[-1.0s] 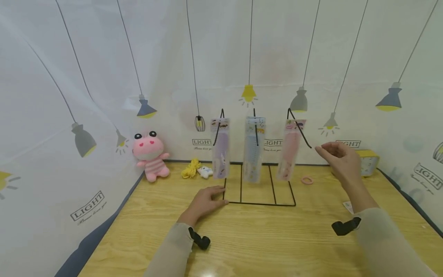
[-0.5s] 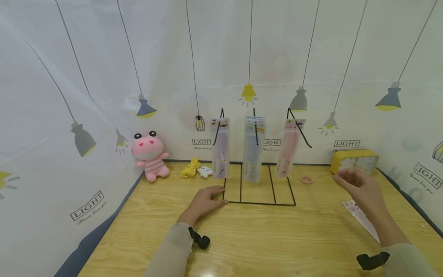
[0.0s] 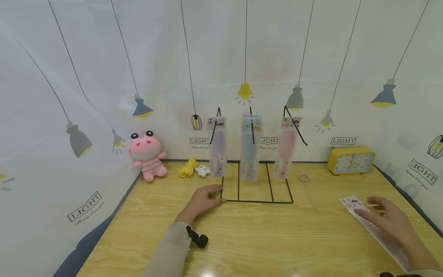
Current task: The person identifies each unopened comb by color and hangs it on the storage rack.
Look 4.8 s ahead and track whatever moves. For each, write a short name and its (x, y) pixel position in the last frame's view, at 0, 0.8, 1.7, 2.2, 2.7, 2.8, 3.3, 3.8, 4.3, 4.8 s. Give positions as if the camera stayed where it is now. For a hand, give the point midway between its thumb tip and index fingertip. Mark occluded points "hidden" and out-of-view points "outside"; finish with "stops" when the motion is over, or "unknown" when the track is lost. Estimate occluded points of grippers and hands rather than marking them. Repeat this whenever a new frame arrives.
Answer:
packaged pink comb: (375, 229) (377, 228) (378, 226) hidden (324, 188) (317, 187) (301, 182) (295, 171) (287, 157) (288, 150)
right hand: (355, 200) (358, 210) (362, 200) (356, 185) (320, 171) (314, 169) (305, 166) (300, 159) (295, 149) (291, 140)

